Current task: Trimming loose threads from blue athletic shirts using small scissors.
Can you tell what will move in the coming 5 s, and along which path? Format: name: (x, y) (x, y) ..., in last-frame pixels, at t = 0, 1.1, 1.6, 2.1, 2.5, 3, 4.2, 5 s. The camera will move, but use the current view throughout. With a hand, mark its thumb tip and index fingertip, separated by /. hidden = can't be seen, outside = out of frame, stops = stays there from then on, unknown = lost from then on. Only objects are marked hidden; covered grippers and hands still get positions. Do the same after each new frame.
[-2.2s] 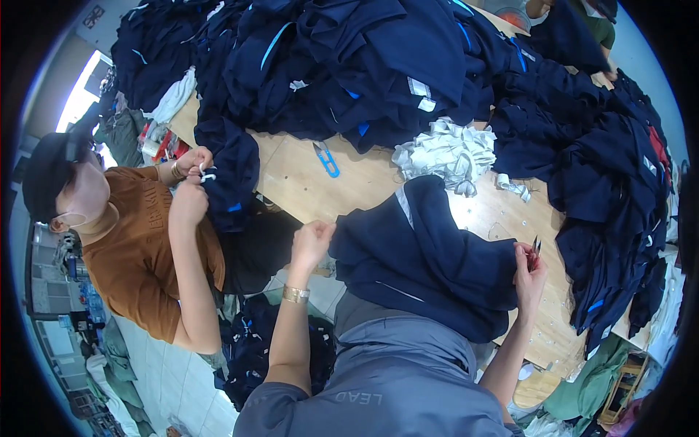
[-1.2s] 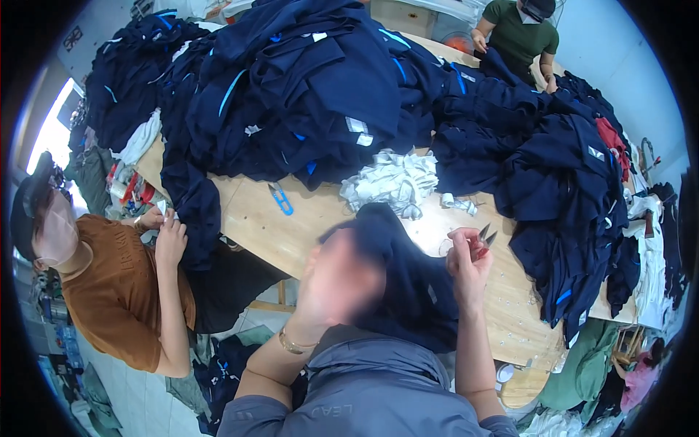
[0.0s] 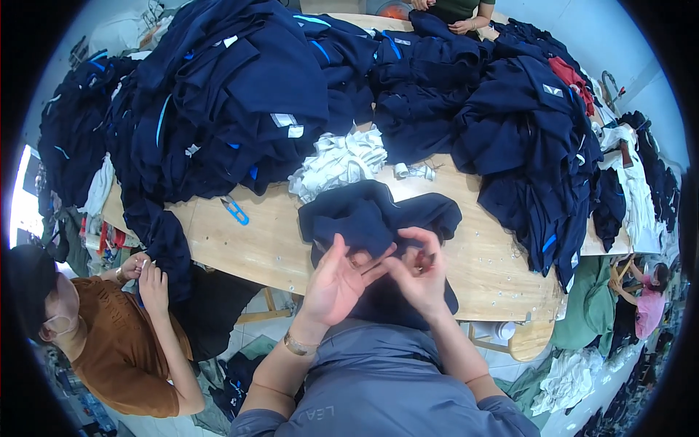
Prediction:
red thread snips: (422, 260) (410, 231) (411, 231) (482, 225) (494, 232) (487, 237) (414, 281) (544, 242)
navy garment with white stripes: (377, 238) (380, 241) (378, 249) (384, 254) (390, 254) (392, 251) (385, 252) (383, 248)
left hand: (337, 236)/(366, 239) (362, 251)/(355, 228) (369, 249)/(364, 249) (321, 239)/(318, 242) (349, 273)/(345, 271) (346, 249)/(341, 239) (362, 287)/(351, 281) (305, 229)/(296, 224)
right hand: (385, 257)/(400, 234) (396, 237)/(390, 238) (391, 240)/(385, 240) (462, 225)/(458, 223) (475, 228)/(473, 229) (474, 232)/(474, 231) (404, 287)/(406, 282) (543, 218)/(537, 216)

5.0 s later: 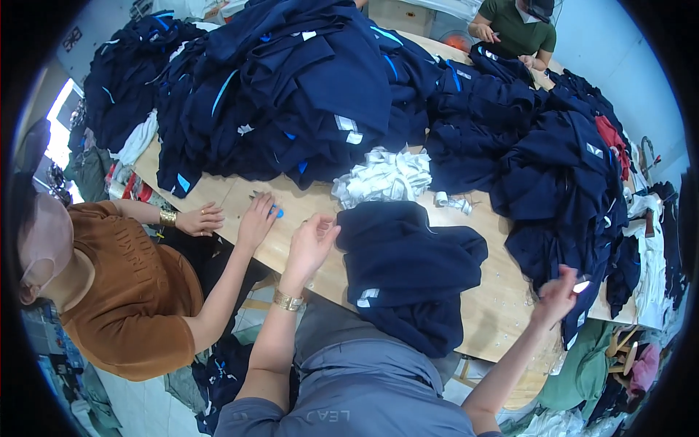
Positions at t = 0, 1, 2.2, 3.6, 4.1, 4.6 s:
red thread snips: (559, 295) (448, 273) (441, 281) (511, 271) (468, 307) (511, 282)
navy garment with white stripes: (410, 268) (417, 271) (415, 270) (397, 268) (381, 272) (391, 270)
left hand: (341, 232)/(333, 224) (407, 309)/(409, 303) (374, 232)/(379, 239) (302, 221)/(297, 220) (310, 235)/(306, 221) (319, 227)/(318, 215)
right hand: (564, 272)/(558, 269) (432, 273)/(439, 279) (423, 274)/(431, 254) (493, 266)/(487, 271) (453, 311)/(464, 320) (497, 274)/(494, 278)

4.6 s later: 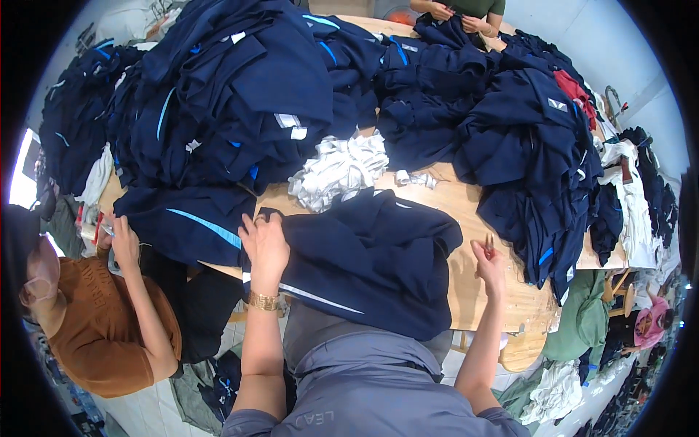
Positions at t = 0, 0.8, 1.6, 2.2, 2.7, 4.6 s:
red thread snips: (489, 249) (504, 249) (488, 251) (486, 255) (434, 256) hidden
navy garment with white stripes: (363, 260) (366, 258) (369, 261) (363, 268) (375, 274) (423, 278)
left hand: (281, 231)/(278, 219) (259, 211)/(256, 202) (293, 227)/(289, 222) (283, 231)/(275, 230) (294, 238)/(280, 218) (399, 286)/(410, 256)
right hand: (473, 244)/(471, 248) (489, 264)/(490, 257) (472, 254)/(476, 256) (472, 255)/(470, 254) (425, 262)/(435, 264) (568, 281)/(560, 279)

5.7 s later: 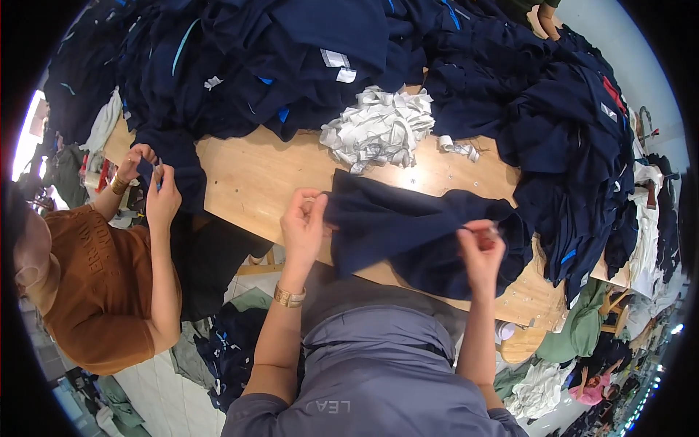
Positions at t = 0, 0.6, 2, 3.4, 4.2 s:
red thread snips: (491, 233) (479, 233) hidden (515, 234) (597, 117)
navy garment with white stripes: (421, 235) (419, 240) (461, 163) outside outside
left hand: (325, 198)/(323, 198) (333, 205)/(324, 190) (518, 178)/(534, 91) (393, 202)/(392, 170) (383, 220)/(372, 178)
right hand: (457, 232)/(462, 233) (458, 234)/(459, 235) (607, 277)/(603, 246) (511, 219)/(501, 221) (586, 121)/(595, 117)

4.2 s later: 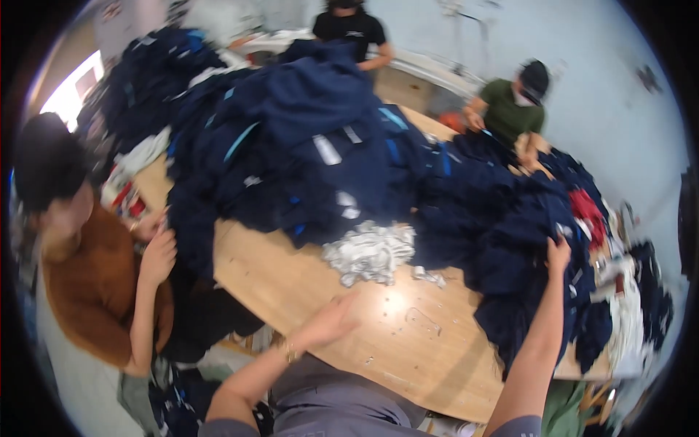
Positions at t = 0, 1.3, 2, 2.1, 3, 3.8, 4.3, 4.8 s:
red thread snips: (560, 234) hidden (463, 327) (457, 335) (383, 357) (375, 362) (399, 342) (414, 352)
navy garment with blue trim: (530, 235) (496, 398) (369, 319) (369, 322) (377, 312) (382, 308) (389, 306) (392, 304)
left hand: (359, 324)/(357, 291) (413, 344)/(418, 326) (340, 302)/(345, 252) (366, 240)/(359, 174) (363, 352)/(351, 351) (348, 310)/(368, 321) (369, 317)/(391, 322) (376, 305)/(396, 314)
right hand: (550, 240)/(560, 234) (634, 313)/(627, 302) (455, 322)/(449, 325) (450, 330)/(447, 332) (383, 359)/(386, 348) (380, 356)/(385, 351) (386, 328)/(400, 336) (404, 334)/(407, 347)

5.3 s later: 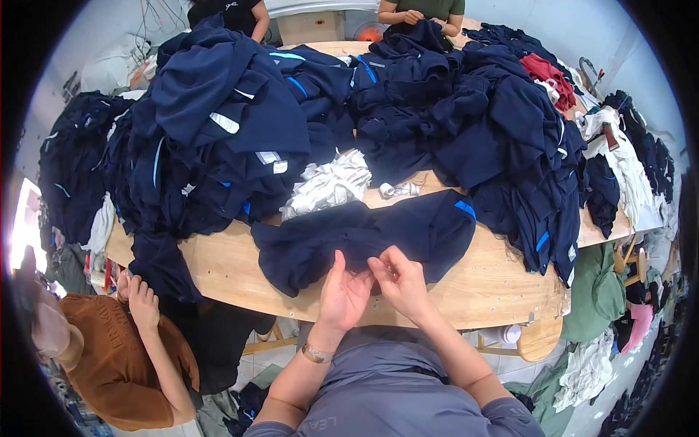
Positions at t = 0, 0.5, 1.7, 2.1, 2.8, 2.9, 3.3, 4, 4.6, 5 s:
red thread snips: (392, 273) (410, 334) (387, 289) (372, 269) (377, 266) (379, 268) (384, 269) (382, 277) (428, 257) (392, 271)
left hand: (334, 252)/(362, 244) (328, 248)/(352, 256) (316, 248)/(345, 240) (320, 255)/(350, 246) (325, 268)/(350, 288) (323, 267)/(350, 285) (314, 262)/(346, 245) (330, 259)/(349, 254) (327, 258)/(350, 248) (345, 254)/(363, 255)
right hand: (372, 264)/(384, 268) (378, 335)/(390, 330) (362, 306)/(356, 296) (353, 263)/(345, 250) (352, 260)/(362, 263) (356, 265)/(364, 269) (354, 267)/(359, 258) (361, 271)/(354, 256) (391, 257)/(390, 248) (363, 260)/(368, 255)

